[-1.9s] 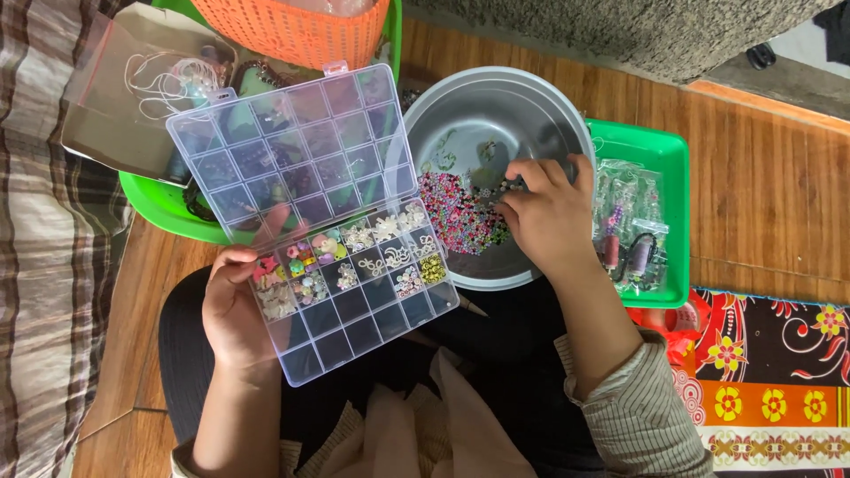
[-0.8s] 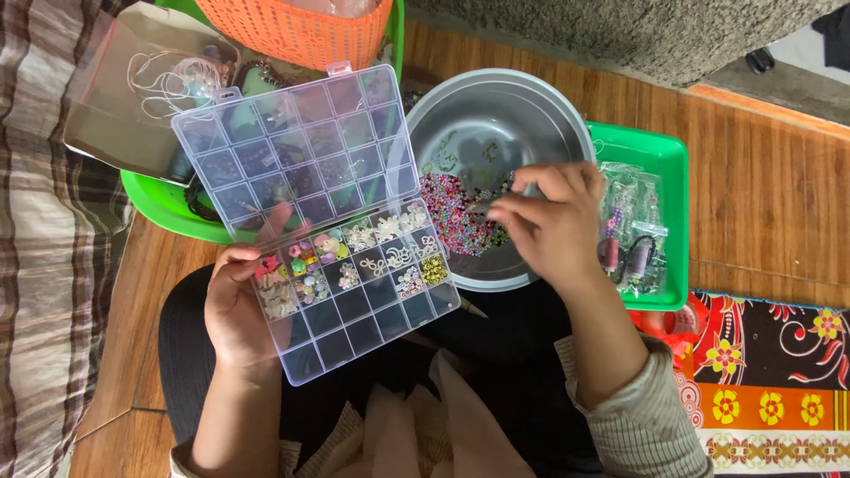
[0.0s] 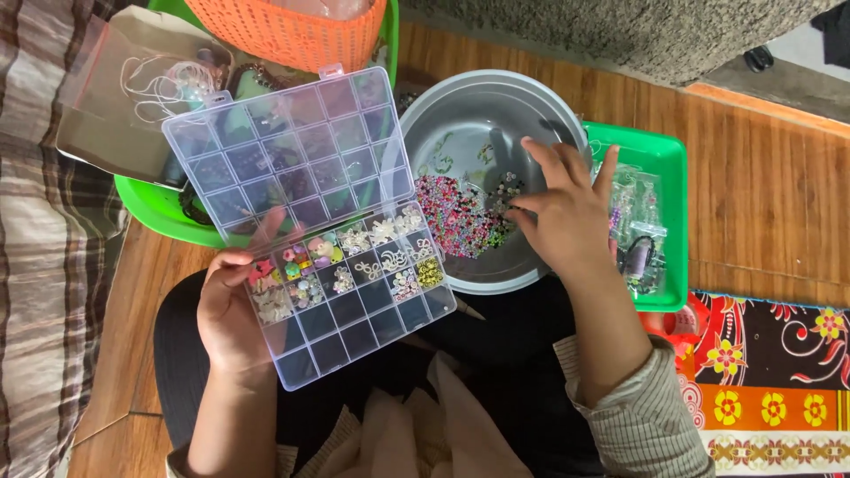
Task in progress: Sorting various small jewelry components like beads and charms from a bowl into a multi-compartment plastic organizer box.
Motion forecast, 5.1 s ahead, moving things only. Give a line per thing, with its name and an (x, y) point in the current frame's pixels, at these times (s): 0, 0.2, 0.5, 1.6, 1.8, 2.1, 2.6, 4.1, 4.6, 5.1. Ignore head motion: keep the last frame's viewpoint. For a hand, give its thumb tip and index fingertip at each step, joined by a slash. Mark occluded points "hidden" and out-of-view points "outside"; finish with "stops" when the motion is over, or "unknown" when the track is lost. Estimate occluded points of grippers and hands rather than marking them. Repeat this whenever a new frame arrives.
small thin metal tweezers: (505, 210) hidden hidden (514, 223) (507, 225) (503, 220) hidden (445, 269) (528, 231) (521, 228)
right hand: (512, 219)/(511, 205) (507, 214)/(510, 208) (502, 208)/(508, 204) (520, 239)/(522, 226) (517, 237)/(519, 227) (511, 227)/(517, 219) (468, 246)/(476, 236) (451, 266)/(449, 253) (530, 240)/(538, 228) (527, 236)/(532, 230)

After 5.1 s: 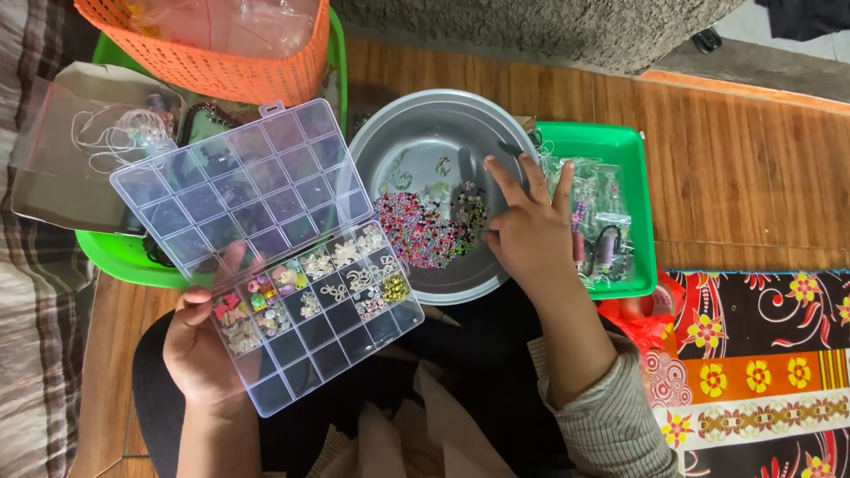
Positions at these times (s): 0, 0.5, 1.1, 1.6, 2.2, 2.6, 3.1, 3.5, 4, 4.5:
small thin metal tweezers: (481, 231) (484, 225) (487, 216) (492, 210) (413, 286) (352, 323) (356, 325) (349, 329) stops
right hand: (487, 238)/(492, 232) (447, 246)/(457, 237) (498, 222)/(504, 208) (499, 214)/(501, 204) (424, 297)/(427, 285) (356, 323)/(367, 315) (361, 323)/(376, 320) (358, 321)/(345, 317) (365, 317)/(369, 309) (359, 308)/(352, 306)

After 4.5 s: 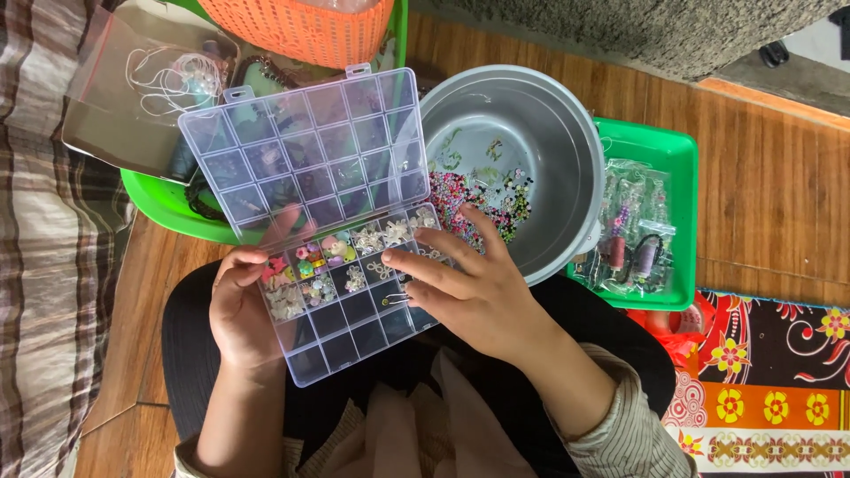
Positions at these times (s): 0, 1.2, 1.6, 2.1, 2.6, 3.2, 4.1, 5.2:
small thin metal tweezers: (397, 300) (544, 215) (536, 203) (532, 202) (528, 200) (531, 192) (536, 180) (460, 251)
right hand: (408, 287)/(402, 284) (557, 218)/(565, 208) (551, 202)/(560, 211) (547, 199)/(549, 207) (541, 199)/(546, 203) (488, 247)/(489, 246) (545, 188)/(551, 173) (469, 256)/(470, 249)

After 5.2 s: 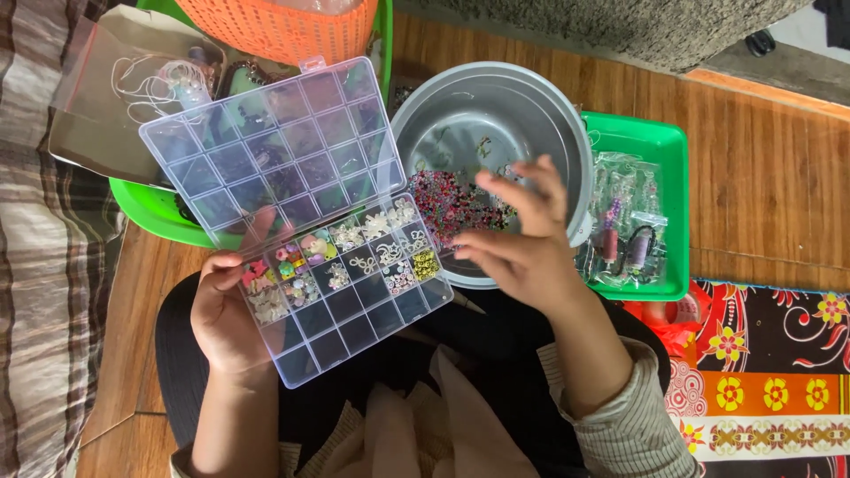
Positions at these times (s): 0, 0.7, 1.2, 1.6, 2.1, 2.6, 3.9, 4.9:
small thin metal tweezers: (445, 248) (510, 188) (518, 164) (523, 162) (520, 172) (519, 171) (501, 184) (430, 259)
right hand: (454, 252)/(454, 246) (511, 189)/(523, 189) (530, 174)/(533, 159) (532, 168)/(536, 156) (531, 181)/(534, 165) (532, 177)/(537, 164) (505, 192)/(514, 183) (434, 262)/(439, 252)

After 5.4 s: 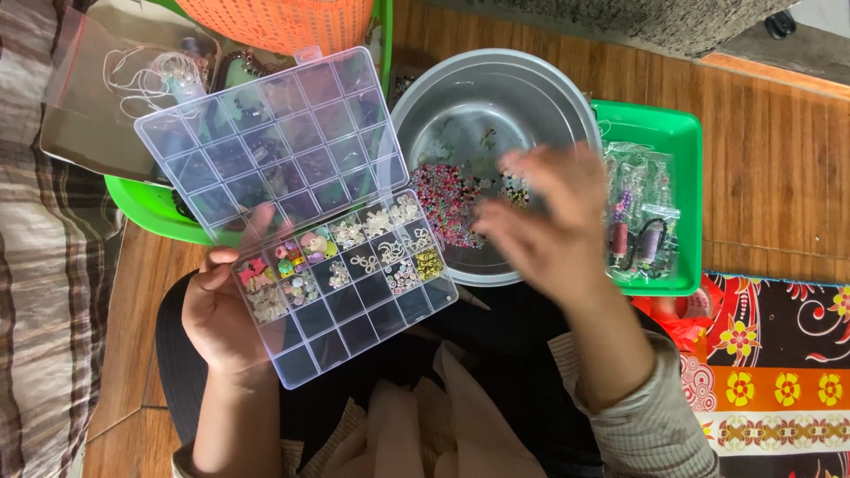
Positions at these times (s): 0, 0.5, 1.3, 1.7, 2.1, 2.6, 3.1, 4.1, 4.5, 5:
small thin metal tweezers: (482, 205) (521, 166) (421, 265) (526, 157) (516, 160) (505, 166) (513, 166) (521, 170) (508, 177) (503, 184)
right hand: (472, 217)/(475, 197) (530, 175)/(536, 160) (421, 265)/(426, 261) (536, 165)/(544, 147) (526, 170)/(530, 154) (514, 169)/(519, 162) (520, 171)/(523, 159) (535, 173)/(538, 165) (523, 177)/(526, 176) (515, 180)/(519, 182)

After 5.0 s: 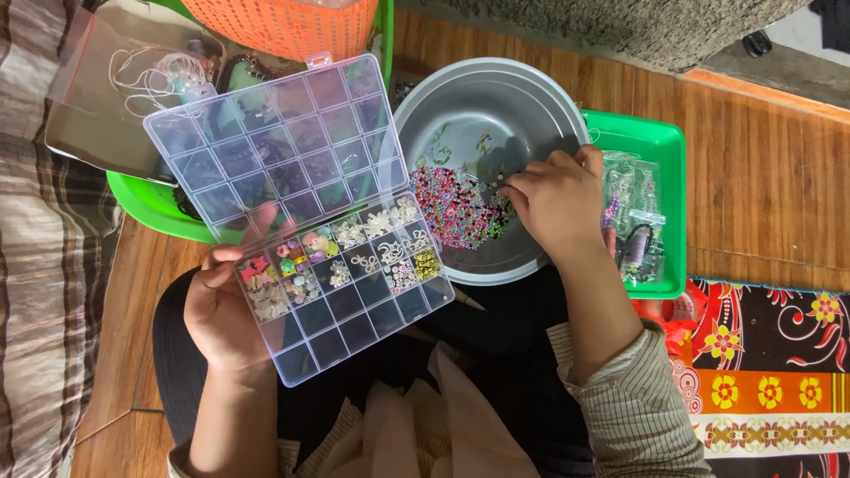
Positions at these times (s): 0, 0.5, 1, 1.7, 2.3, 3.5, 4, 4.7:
small thin metal tweezers: (501, 189) (438, 259) (470, 220) (503, 179) hidden (518, 188) (513, 188) (413, 270)
right hand: (513, 185)/(516, 187) (444, 264)/(447, 253) (467, 225)/(466, 204) (517, 181)/(520, 178) (461, 248)/(465, 235) (527, 193)/(531, 180) (521, 195)/(525, 184) (423, 280)/(429, 266)

